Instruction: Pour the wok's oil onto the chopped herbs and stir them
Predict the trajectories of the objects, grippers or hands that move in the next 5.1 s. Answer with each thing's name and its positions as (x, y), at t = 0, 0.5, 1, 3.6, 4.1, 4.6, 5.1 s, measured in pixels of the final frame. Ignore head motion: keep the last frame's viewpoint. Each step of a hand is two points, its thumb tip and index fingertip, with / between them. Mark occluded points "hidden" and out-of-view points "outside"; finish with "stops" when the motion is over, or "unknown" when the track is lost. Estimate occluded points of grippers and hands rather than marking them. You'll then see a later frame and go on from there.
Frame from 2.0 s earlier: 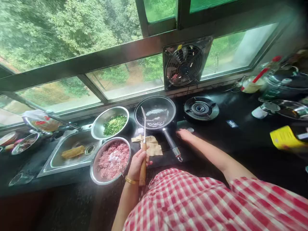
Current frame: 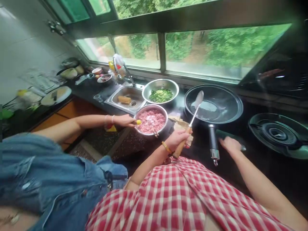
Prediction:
black wok with handle: (213, 105) (213, 105) (213, 105) hidden (215, 109) (217, 109) (219, 109)
metal spatula with wooden handle: (190, 125) (192, 128) (192, 127) (208, 133) (199, 131) (195, 128) (191, 124)
left hand: (195, 134)/(194, 133) (195, 136)/(195, 136) (195, 136)/(195, 135) (209, 144)/(215, 143) (206, 146)/(204, 137) (201, 139)/(199, 132) (197, 135)/(195, 129)
right hand: (219, 138)/(225, 142) (219, 151)/(219, 151) (215, 151)/(213, 152) unknown

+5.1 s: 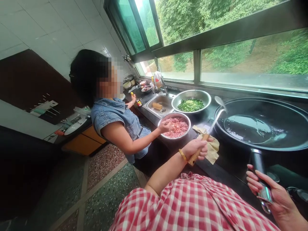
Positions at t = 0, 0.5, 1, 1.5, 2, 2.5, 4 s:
black wok with handle: (260, 126) (260, 126) (261, 126) (261, 126) (262, 124) (256, 119) (201, 87)
metal spatula with wooden handle: (209, 133) (217, 143) (218, 144) (219, 145) (217, 143) (190, 125) (168, 125)
left hand: (210, 143)/(215, 140) (219, 160)/(223, 153) (220, 162)/(223, 153) (220, 162)/(224, 154) (219, 160)/(222, 153) (194, 131)/(194, 129) (170, 130)/(172, 129)
right hand: (252, 173)/(249, 168) (254, 174)/(249, 167) (254, 174)/(249, 167) (255, 174)/(249, 167) (253, 172)/(249, 166) (259, 166)/(253, 160) (206, 114)/(208, 113)

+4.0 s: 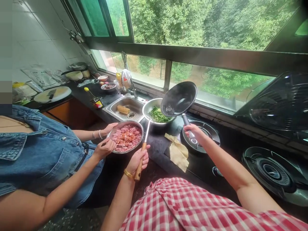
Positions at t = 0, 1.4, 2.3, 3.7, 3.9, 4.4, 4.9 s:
black wok with handle: (179, 100) (170, 98) (166, 96) (185, 100) (190, 100) (185, 96) (170, 96)
metal spatula with wooden handle: (145, 142) (142, 142) (147, 139) (156, 137) (157, 135) (157, 134) (153, 134)
left hand: (148, 150)/(149, 146) (146, 150)/(147, 146) (150, 147)/(151, 143) (160, 141)/(158, 141) (161, 141)/(159, 141) (160, 139)/(159, 139) (155, 138)/(156, 140)
right hand: (184, 129)/(185, 126) (183, 131)/(183, 127) (183, 131)/(182, 126) (187, 141)/(187, 136) (188, 142)/(188, 138) (187, 137)/(187, 133) (178, 137)/(180, 131)

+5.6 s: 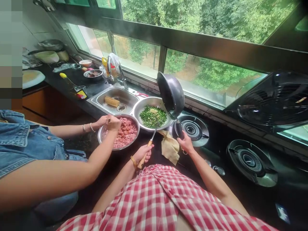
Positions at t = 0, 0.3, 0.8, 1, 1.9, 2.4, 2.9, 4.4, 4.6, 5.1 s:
black wok with handle: (171, 96) (173, 98) (169, 106) (172, 107) (176, 106) (183, 98) (188, 87) (180, 88) (182, 87) (183, 86)
metal spatula with wooden handle: (151, 141) (160, 139) (155, 139) (153, 138) (151, 123) (144, 133) (152, 129) (148, 136) (152, 129) (151, 125)
left hand: (153, 146)/(154, 147) (160, 145)/(161, 146) (158, 146)/(157, 146) (156, 145)/(155, 145) (153, 126)/(153, 128) (145, 137)/(146, 139) (159, 130)/(158, 132) (148, 142)/(146, 144) (153, 130)/(154, 132) unknown
right hand: (178, 139)/(180, 131) (181, 142)/(182, 135) (171, 147)/(172, 140) (168, 148)/(171, 141) (170, 147)/(173, 140) (177, 148)/(180, 140) (180, 142)/(182, 134) (179, 141)/(180, 133) (179, 140)/(180, 132) (180, 138)/(181, 130)

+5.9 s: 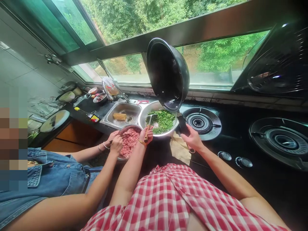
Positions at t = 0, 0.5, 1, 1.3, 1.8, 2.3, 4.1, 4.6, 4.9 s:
black wok with handle: (168, 76) (169, 75) (166, 83) (164, 89) (166, 86) (161, 99) (157, 83) (164, 83) (166, 83)
metal spatula with wooden handle: (149, 126) (156, 121) (144, 143) (149, 136) (151, 131) (150, 136) hidden hidden (147, 130)
left hand: (149, 127)/(152, 126) (156, 122)/(160, 123) (140, 148)/(146, 149) (146, 137)/(151, 138) (150, 131)/(153, 133) (147, 141)/(152, 142) unknown
right hand: (181, 134)/(181, 125) (181, 134)/(181, 124) (186, 138)/(185, 128) (185, 140)/(184, 130) (186, 136)/(187, 126) (178, 137)/(179, 135) (177, 134)/(180, 133) (179, 134)/(182, 133) (182, 133)/(183, 131)

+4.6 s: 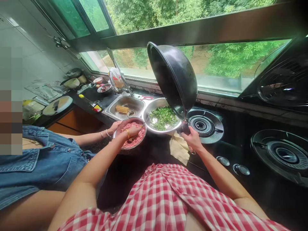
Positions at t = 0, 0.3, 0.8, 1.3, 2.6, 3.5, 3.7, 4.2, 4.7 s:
black wok with handle: (173, 80) (175, 81) (174, 83) (175, 81) (176, 86) (178, 88) (219, 102) outside outside
metal spatula with wooden handle: hidden (150, 125) (152, 127) (151, 124) (151, 132) (153, 133) (153, 133) (153, 133) (158, 135)
right hand: (181, 133)/(184, 132) (184, 133)/(185, 131) (184, 133)/(185, 132) (185, 132)/(186, 130) (183, 135)/(185, 134) (181, 145)/(183, 142) (208, 158)/(209, 154) (307, 201)/(303, 197) (294, 200)/(259, 186)

